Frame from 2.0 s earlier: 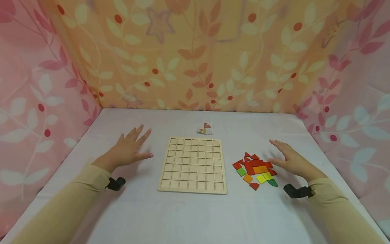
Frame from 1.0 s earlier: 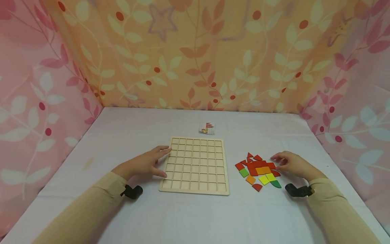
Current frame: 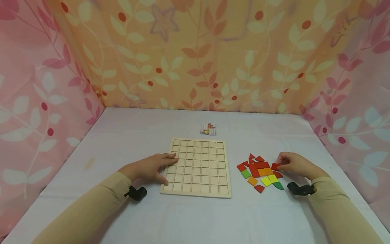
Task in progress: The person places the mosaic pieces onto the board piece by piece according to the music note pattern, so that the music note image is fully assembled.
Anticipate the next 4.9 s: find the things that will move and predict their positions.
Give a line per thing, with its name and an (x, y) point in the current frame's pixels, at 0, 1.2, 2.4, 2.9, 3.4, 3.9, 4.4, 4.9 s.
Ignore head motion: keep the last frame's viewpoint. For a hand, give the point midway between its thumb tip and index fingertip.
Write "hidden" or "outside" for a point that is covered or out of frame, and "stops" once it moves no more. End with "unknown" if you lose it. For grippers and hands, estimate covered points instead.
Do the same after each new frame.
red square tile: (275, 167) (230, 141) (199, 143) stops
right hand: (277, 169) (231, 142) (199, 142) (199, 143) (199, 144) (217, 136) (240, 139) (258, 150)

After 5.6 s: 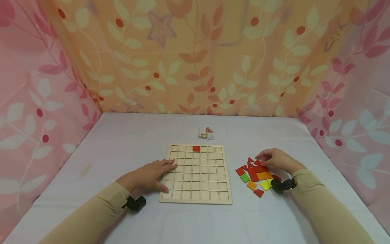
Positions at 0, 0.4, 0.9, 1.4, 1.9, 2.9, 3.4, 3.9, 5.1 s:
red triangle tile: (250, 160) (250, 160) (250, 160) (250, 160) (250, 160) (251, 159) (240, 154) (222, 146) (202, 148)
right hand: (258, 163) (260, 164) (266, 171) (262, 168) (250, 162) (250, 161) (239, 155) (222, 147) (202, 148)

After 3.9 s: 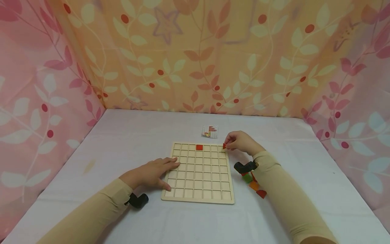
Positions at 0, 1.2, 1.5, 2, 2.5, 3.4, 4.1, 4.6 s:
red triangle tile: (225, 146) (205, 147) stops
right hand: (225, 146) (205, 147) (205, 147) (206, 148) (220, 143) (258, 154) (263, 167) (264, 166)

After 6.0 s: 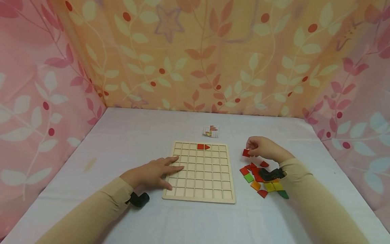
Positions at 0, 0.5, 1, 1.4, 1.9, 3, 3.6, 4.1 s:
red square tile: (246, 153) (218, 148) (202, 150) stops
right hand: (248, 153) (220, 147) (204, 149) (202, 151) (201, 152) (205, 151) (234, 152) (252, 164)

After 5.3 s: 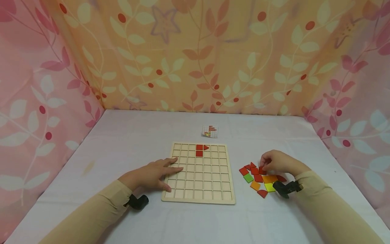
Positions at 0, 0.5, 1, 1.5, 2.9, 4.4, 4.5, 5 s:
red square tile: (263, 171) (244, 158) (216, 150) (207, 152) stops
right hand: (262, 170) (245, 157) (218, 149) (208, 149) (215, 151) (252, 166) stops

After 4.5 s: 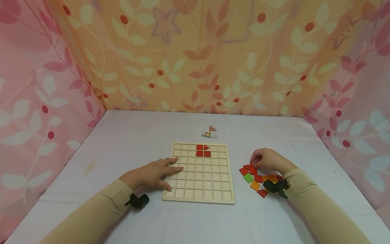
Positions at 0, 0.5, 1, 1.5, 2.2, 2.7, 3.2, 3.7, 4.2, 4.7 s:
red triangle tile: (252, 165) (250, 164) (251, 165) (248, 158) (221, 154) (214, 154) stops
right hand: (252, 166) (250, 165) (251, 166) (249, 161) (222, 154) (215, 154) (215, 155) (216, 155) (233, 155) (246, 163)

